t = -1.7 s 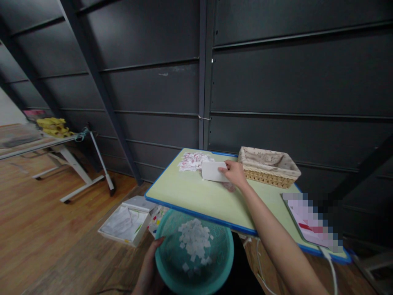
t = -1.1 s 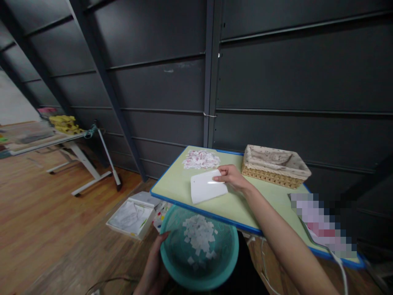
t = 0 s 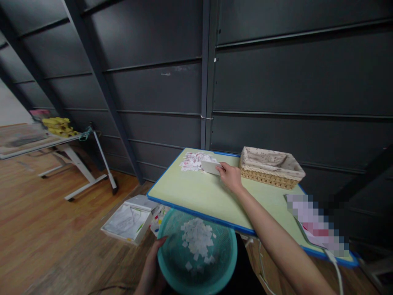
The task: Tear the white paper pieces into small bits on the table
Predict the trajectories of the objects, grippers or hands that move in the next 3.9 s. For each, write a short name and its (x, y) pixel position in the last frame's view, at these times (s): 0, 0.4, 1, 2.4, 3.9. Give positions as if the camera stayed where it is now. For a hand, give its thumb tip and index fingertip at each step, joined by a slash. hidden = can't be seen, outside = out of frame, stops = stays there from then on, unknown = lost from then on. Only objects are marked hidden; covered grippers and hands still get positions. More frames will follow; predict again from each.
white plastic scraper card: (211, 167) (217, 169) (217, 168) (222, 174) (202, 169)
right hand: (219, 167)/(218, 166) (223, 168)/(223, 167) (223, 168)/(222, 167) (225, 170)/(225, 172) (209, 171)/(206, 169)

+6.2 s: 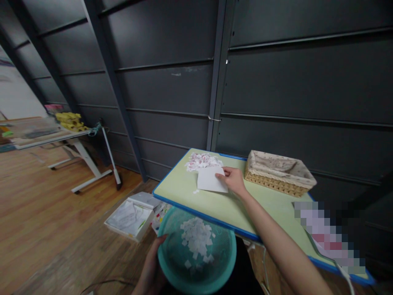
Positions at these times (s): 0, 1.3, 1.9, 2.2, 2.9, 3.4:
white plastic scraper card: (212, 179) (208, 192) (217, 166) (208, 170) stops
small white paper bit: (195, 192) (193, 212) hidden hidden hidden hidden
left hand: (171, 236)/(173, 239) (169, 234)/(175, 229) (170, 237)/(173, 235) (171, 237)/(176, 233) (171, 237)/(173, 235) (171, 238)/(173, 235)
right hand: (218, 174)/(217, 174) (212, 186)/(212, 185) (224, 166)/(224, 171) (216, 171)/(215, 173) (219, 170)/(218, 170) (219, 169)/(219, 172)

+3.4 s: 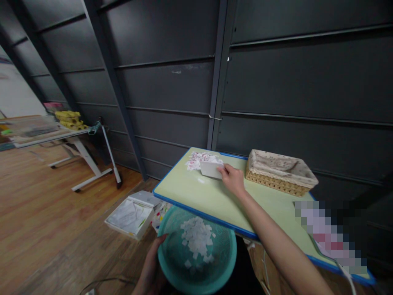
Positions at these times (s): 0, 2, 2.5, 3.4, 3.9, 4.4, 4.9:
white plastic scraper card: (211, 170) hidden (217, 167) (217, 169) (217, 169) (216, 170) (219, 170)

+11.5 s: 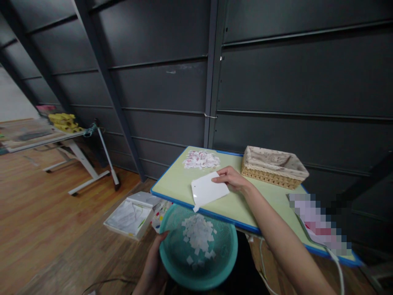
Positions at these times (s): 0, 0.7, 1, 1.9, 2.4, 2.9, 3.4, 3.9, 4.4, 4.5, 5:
white plastic scraper card: (209, 188) (207, 171) (209, 173) (216, 179) (217, 180) (211, 186) (208, 170) (207, 176) (208, 177) (210, 177) (218, 171)
small white paper bit: (194, 180) (194, 180) (194, 180) (194, 180) (194, 180) (194, 180) (194, 180) (193, 185) (192, 189) (194, 192) (194, 192)
right hand: (214, 182)/(211, 180) (213, 168)/(213, 169) unknown

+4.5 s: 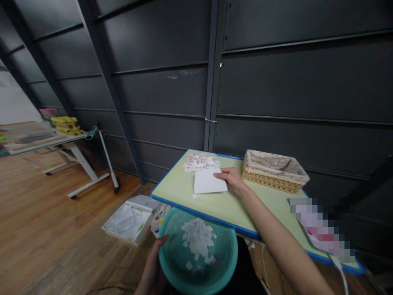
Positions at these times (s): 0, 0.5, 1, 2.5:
white plastic scraper card: (210, 181) (219, 175) (217, 179) (217, 173)
right hand: (215, 175)/(215, 176) (225, 170)/(224, 170) (222, 172)/(221, 172) (223, 169)/(222, 169)

